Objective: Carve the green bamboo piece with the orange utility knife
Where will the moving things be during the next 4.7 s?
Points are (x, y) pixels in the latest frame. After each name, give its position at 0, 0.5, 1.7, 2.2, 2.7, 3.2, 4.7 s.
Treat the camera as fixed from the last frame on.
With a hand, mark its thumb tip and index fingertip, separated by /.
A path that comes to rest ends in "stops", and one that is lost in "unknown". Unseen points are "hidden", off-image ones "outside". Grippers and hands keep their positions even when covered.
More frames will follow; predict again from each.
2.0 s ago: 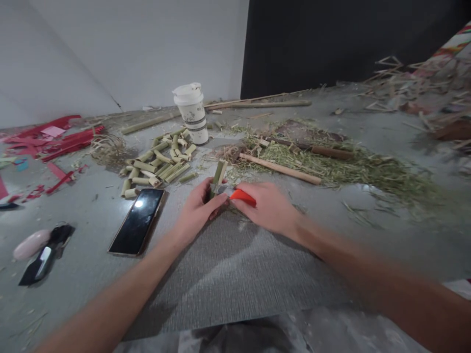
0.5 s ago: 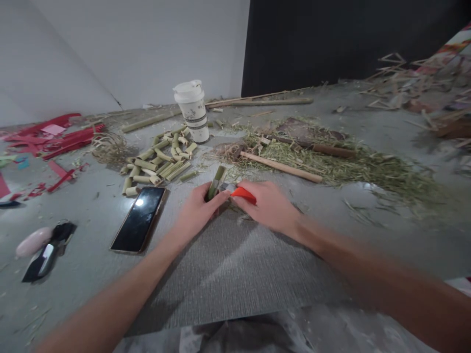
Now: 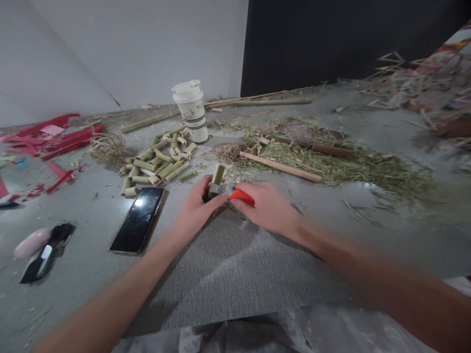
left hand: (230, 192)/(225, 187) (230, 192)/(220, 199) (231, 192)/(211, 205) (229, 194)/(221, 198) (230, 195)/(217, 201) (230, 193)/(213, 205) (231, 194)/(215, 207)

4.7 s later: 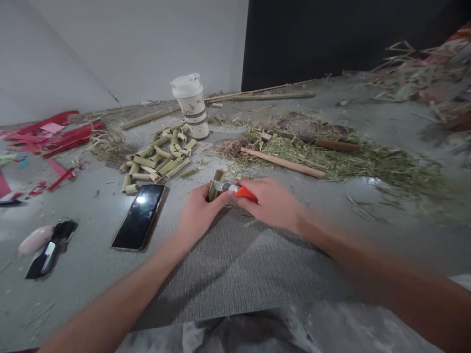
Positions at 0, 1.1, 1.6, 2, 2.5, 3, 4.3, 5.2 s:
left hand: (232, 190)/(216, 204) (233, 192)/(221, 198) (232, 193)/(221, 196) (232, 192)/(218, 202) (233, 190)/(216, 205) (233, 189)/(216, 208) (233, 195)/(224, 195) (237, 196)/(226, 195)

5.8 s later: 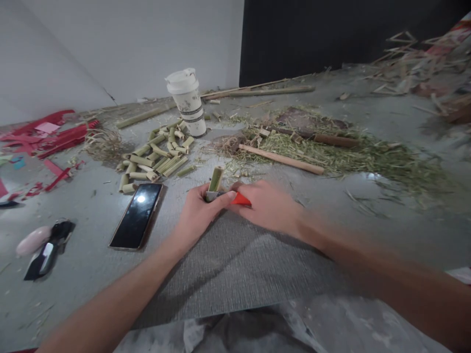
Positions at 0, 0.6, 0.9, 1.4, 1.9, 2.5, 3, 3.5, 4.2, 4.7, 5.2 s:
left hand: (235, 192)/(219, 205) (236, 193)/(222, 200) (235, 192)/(219, 202) (235, 191)/(217, 207) (234, 191)/(217, 208) (235, 193)/(222, 202) (236, 193)/(224, 200) (237, 196)/(225, 197) (240, 203)/(226, 198) (238, 195)/(223, 202) (238, 196)/(220, 206)

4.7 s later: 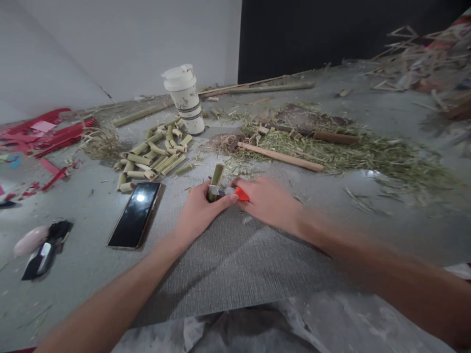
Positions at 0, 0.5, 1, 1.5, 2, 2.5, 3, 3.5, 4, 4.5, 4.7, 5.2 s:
left hand: (237, 194)/(221, 200) (237, 194)/(218, 205) (237, 194)/(219, 204) (237, 194)/(225, 201) (235, 190)/(215, 211) (238, 195)/(225, 198) (240, 200)/(226, 196) (239, 198)/(225, 199) (239, 196)/(226, 197) (239, 196)/(223, 201) (239, 195)/(221, 203) (237, 191)/(215, 208)
right hand: (230, 197)/(234, 192) (230, 197)/(234, 190) (232, 197)/(235, 194) (233, 199)/(236, 198) (233, 197)/(234, 195) (236, 200)/(240, 202) (233, 200)/(234, 199) (236, 200)/(235, 193) (234, 199)/(236, 196) (236, 198)/(236, 196) stops

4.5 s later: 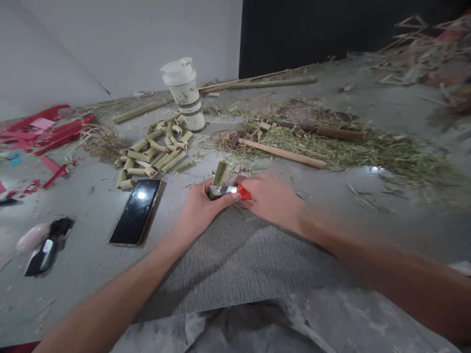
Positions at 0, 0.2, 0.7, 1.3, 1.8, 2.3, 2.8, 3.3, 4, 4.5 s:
orange utility knife: (240, 192) (240, 191) (241, 190) (240, 193) (242, 187) (248, 175) (244, 184) stops
left hand: (240, 193)/(224, 199) (240, 192)/(222, 201) (238, 188)/(216, 206) (240, 191)/(226, 194) (238, 189)/(217, 203) (233, 181)/(217, 207) (230, 188)/(222, 193) (229, 191)/(227, 193) (234, 188)/(225, 193) (233, 185)/(218, 196)
right hand: (237, 195)/(237, 193) (238, 195)/(236, 190) (235, 194)/(234, 191) (235, 196)/(238, 197) (241, 190)/(238, 187) (246, 175)/(248, 175) (241, 186)/(241, 187) (243, 191)/(245, 195) (246, 190)/(241, 192) (247, 188)/(241, 184)

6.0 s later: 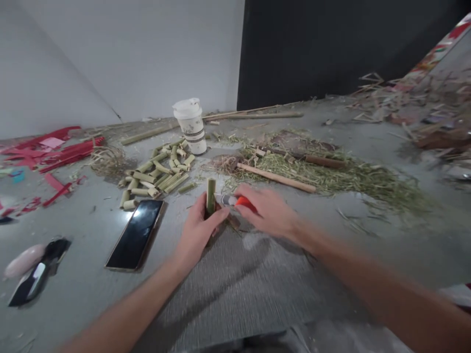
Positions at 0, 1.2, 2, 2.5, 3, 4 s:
left hand: (229, 206)/(219, 210) (225, 199)/(213, 217) (229, 207)/(224, 209) (228, 208)/(221, 197) (230, 200)/(223, 211) (228, 197)/(217, 216)
right hand: (235, 205)/(235, 202) (234, 204)/(233, 202) (236, 210)/(235, 210) (239, 212)/(235, 212) (236, 209)/(234, 208) (234, 203)/(232, 200)

